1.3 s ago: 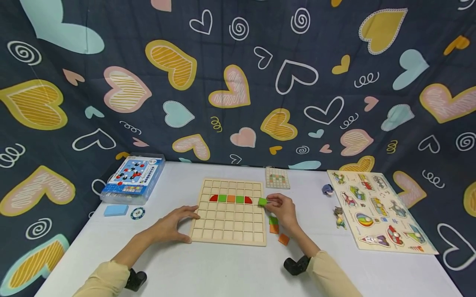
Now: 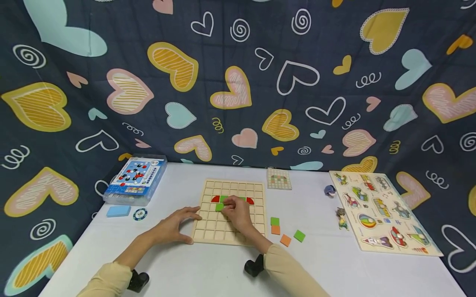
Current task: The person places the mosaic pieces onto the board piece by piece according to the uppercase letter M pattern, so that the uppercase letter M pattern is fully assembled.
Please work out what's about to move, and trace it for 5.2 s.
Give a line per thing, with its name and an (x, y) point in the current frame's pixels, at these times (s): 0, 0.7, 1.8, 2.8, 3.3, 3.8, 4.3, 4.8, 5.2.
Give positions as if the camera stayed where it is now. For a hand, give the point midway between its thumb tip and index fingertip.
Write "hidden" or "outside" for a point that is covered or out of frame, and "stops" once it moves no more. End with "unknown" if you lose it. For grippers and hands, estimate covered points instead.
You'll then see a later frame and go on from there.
orange square mosaic tile: (286, 240) (286, 240) (286, 240) (280, 244) (275, 238) (254, 224) (228, 215) (216, 215) (214, 216)
right hand: (220, 207) (215, 205) (286, 228) (280, 245) (275, 240) (254, 224) (228, 216) (215, 215) (213, 214)

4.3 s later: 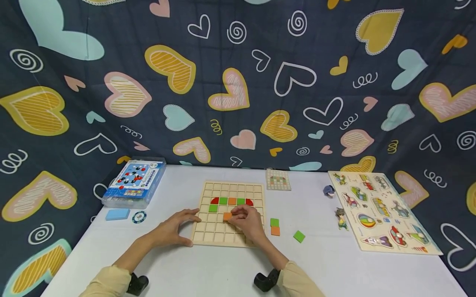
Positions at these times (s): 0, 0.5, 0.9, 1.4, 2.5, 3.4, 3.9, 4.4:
orange square mosaic tile: (228, 217) (216, 217) (214, 218) stops
green square mosaic tile: (299, 237) (299, 237) (299, 237) (299, 237) (298, 235) (277, 221) (252, 211) (238, 208)
right hand: (227, 218) (214, 217) (212, 216) (230, 214) (298, 237) (278, 221) (253, 211) (238, 208)

